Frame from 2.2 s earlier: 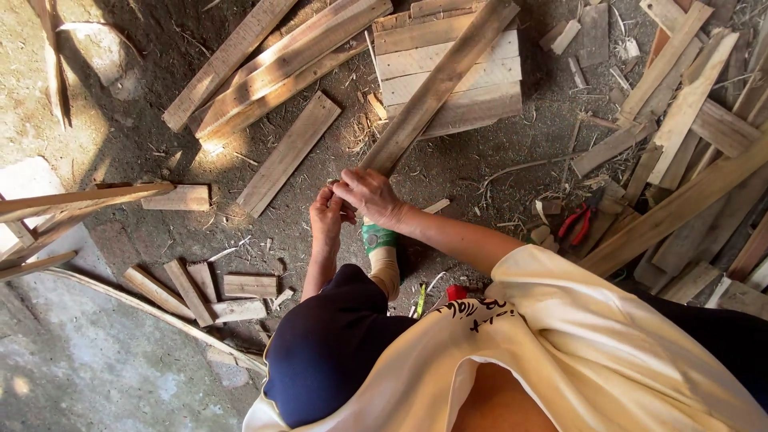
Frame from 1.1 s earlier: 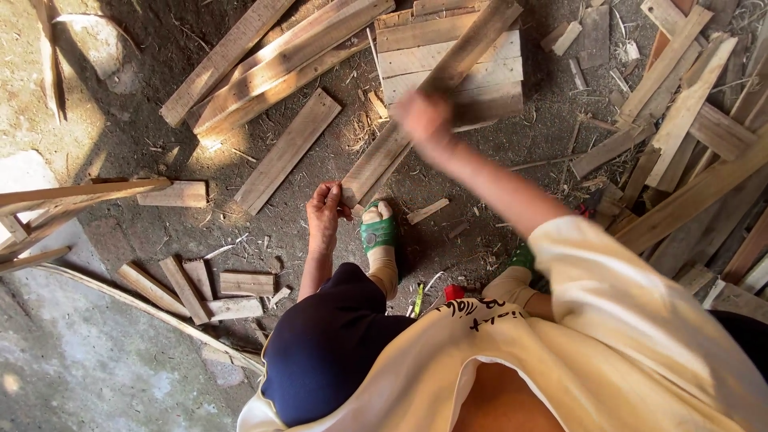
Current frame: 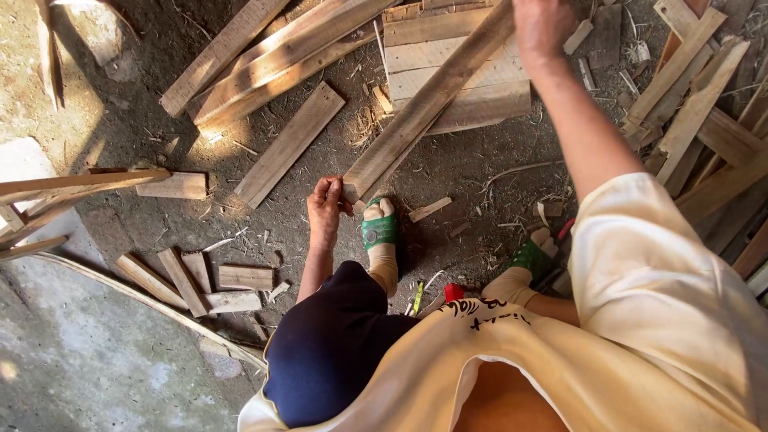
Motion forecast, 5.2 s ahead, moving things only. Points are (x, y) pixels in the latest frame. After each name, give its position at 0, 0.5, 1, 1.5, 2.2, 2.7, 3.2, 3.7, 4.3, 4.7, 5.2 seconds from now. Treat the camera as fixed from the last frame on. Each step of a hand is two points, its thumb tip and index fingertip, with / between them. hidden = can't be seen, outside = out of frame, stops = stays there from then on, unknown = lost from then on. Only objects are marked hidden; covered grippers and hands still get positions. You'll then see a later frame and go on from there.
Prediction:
weathered wooden slat: (432, 98) (438, 88) (435, 98) (436, 94) (434, 94) (435, 102) (439, 101) (453, 97) (361, 112) (337, 144) (337, 144)
light brown wooden slat: hidden hidden hidden hidden hidden hidden hidden (431, 127) (453, 110) (427, 119) (430, 102)
small dark sandpaper piece: hidden (334, 185) hidden hidden hidden hidden (357, 213) (443, 167) (424, 182) (409, 196) hidden
left hand: (335, 181)/(343, 181) (330, 179)/(341, 179) (333, 180)/(341, 181) (336, 178)/(343, 178) (331, 177)/(340, 179) (333, 181)/(343, 181) (335, 182)/(344, 182) (384, 182)/(367, 157) (337, 203)/(334, 205) (309, 197)/(296, 192) (389, 195)/(390, 192)
right hand: outside (345, 180)/(341, 184) (489, 22)/(486, 26) (359, 168)/(353, 169) (369, 153)/(369, 156) (519, 11)/(518, 10) (366, 215)/(363, 215) (443, 172)/(448, 170) (422, 178)/(421, 178) (411, 192)/(411, 192) (407, 167)/(408, 165)

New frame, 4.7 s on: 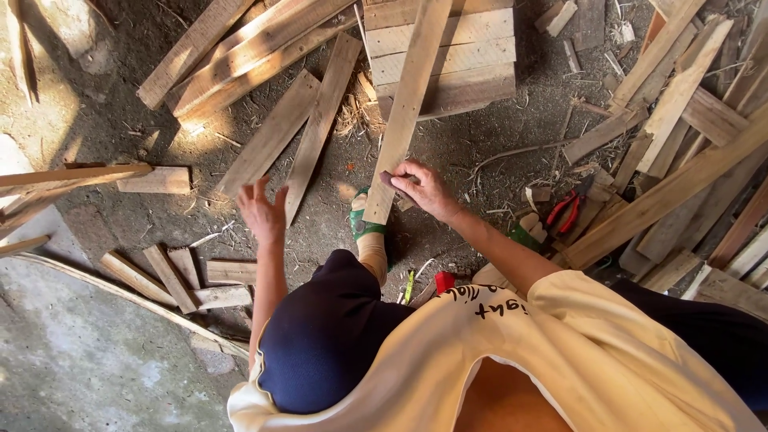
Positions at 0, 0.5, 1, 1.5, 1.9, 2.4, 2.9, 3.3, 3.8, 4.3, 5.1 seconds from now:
light brown wooden slat: (408, 102) (411, 85) (407, 98) (417, 81) (413, 95) (409, 94) (327, 131) (330, 121) (276, 105) (212, 76) (221, 3)
small dark sandpaper piece: (391, 181) hidden hidden hidden hidden hidden (400, 190) (385, 207) (392, 197) (386, 211) hidden
left hand: (291, 184)/(277, 178) (370, 181)/(372, 178) (365, 190)/(373, 184) (345, 180)/(369, 176) (351, 187)/(370, 182) (334, 188)/(346, 180) (277, 206)/(278, 199) (308, 205)/(286, 193) (275, 183)/(279, 180) (205, 108)/(213, 105) (332, 123)/(327, 124)
right hand: (393, 177)/(393, 178) (389, 152)/(390, 150) outside (366, 173)/(365, 179) outside (383, 195)/(387, 194) (405, 188)/(407, 186) (391, 210)/(395, 207) (397, 201)/(400, 196) (391, 214)/(398, 210) (448, 173)/(453, 174)

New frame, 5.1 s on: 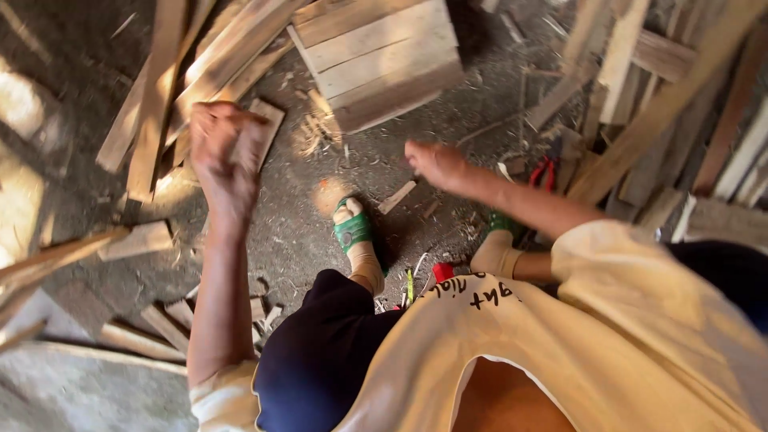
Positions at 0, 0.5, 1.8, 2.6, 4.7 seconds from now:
long golden wooden board: (654, 102) (654, 102) (638, 129) (605, 102) (645, 83)
left hand: (265, 134)/(266, 137) (681, 424)/outside (601, 198)/(605, 184) (548, 168)/(549, 161) (374, 101)/(390, 21)
right hand: (416, 157)/(420, 157) (690, 118)/(705, 114) (611, 165)/(610, 157) (653, 219)/(674, 219) outside/(585, 26)

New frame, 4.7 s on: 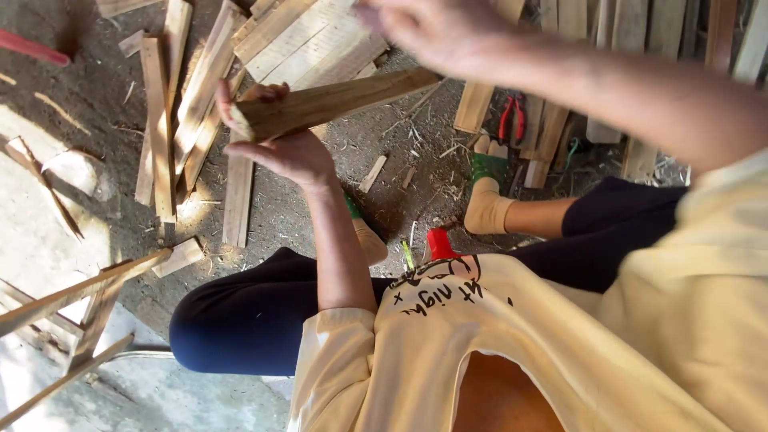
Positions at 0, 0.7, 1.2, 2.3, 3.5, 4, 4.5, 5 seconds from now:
small dark sandpaper piece: (364, 14) (332, 124) (405, 102) (366, 110) (389, 101) (405, 102) (418, 103) hidden
brown wooden slat: (336, 101) (332, 134) (325, 128) (321, 133) (337, 140) (334, 131) stops
left hand: (223, 148)/(220, 83) (253, 176)/(238, 140) (246, 177)/(241, 143) (241, 184)/(215, 142) (275, 176)/(266, 172) (258, 184)/(223, 164) (261, 178)/(234, 164) (260, 197)/(231, 166)
right hand: (367, 4)/(375, 27) (329, 120)/(336, 131) (406, 88)/(405, 90) (362, 105)/(363, 107) (390, 92)/(390, 97) (294, 169)/(287, 163) (417, 103)/(421, 100) (287, 184)/(280, 174)

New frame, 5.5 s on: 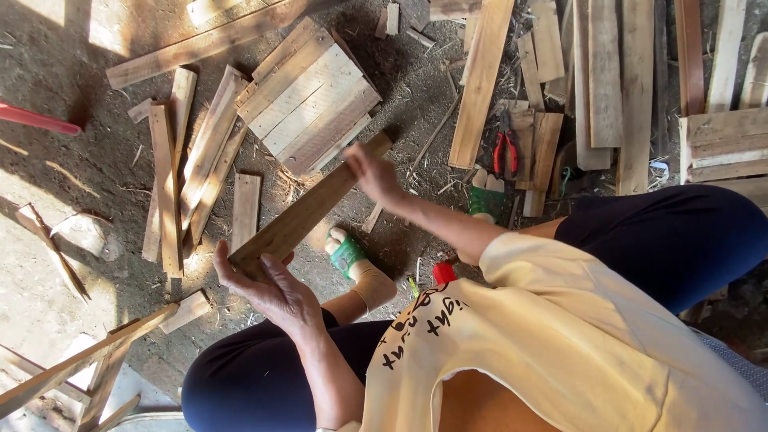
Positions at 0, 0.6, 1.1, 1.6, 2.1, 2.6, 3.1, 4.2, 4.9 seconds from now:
small dark sandpaper piece: hidden hidden (348, 162) (299, 240) hidden hidden hidden hidden (394, 175)
brown wooden slat: (316, 202) (322, 205) (314, 200) (349, 205) (343, 203) (335, 218) (336, 215) (322, 218) (194, 299)
left hand: (263, 253)/(219, 244) (280, 245)/(236, 231) (263, 252)/(230, 239) (293, 272)/(265, 251) (284, 260)/(255, 239) (275, 268)/(236, 238) (278, 268)/(236, 235) (253, 273)/(210, 241) outside/(68, 388)
right hand: (349, 159)/(349, 160) (342, 179)/(340, 180) (353, 160)/(347, 157) (319, 231)/(314, 230) (318, 223)/(308, 221) (361, 162)/(361, 168) (324, 214)/(315, 214) (339, 186)/(337, 193) (396, 169)/(405, 168)

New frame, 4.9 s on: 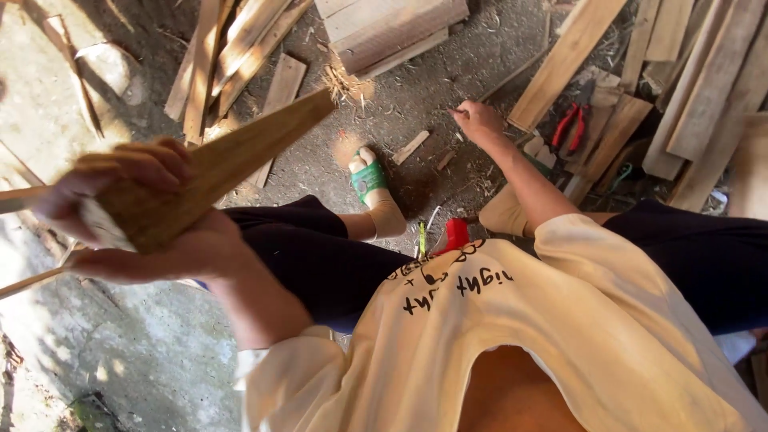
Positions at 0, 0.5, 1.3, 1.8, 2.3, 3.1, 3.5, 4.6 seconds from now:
small dark sandpaper piece: (457, 113) (426, 137) (423, 128) (485, 51) (522, 21) outside stops
brown wooden slat: (228, 162) (194, 89) (158, 10) stops
long pale wooden plank: (182, 78) (182, 78) (182, 78) (182, 78) outside outside outside outside
right hand: (453, 112)/(461, 114) (425, 142)/(425, 138) (416, 133)/(423, 135) (482, 55)/(483, 60) outside (313, 26)/outside outside outside

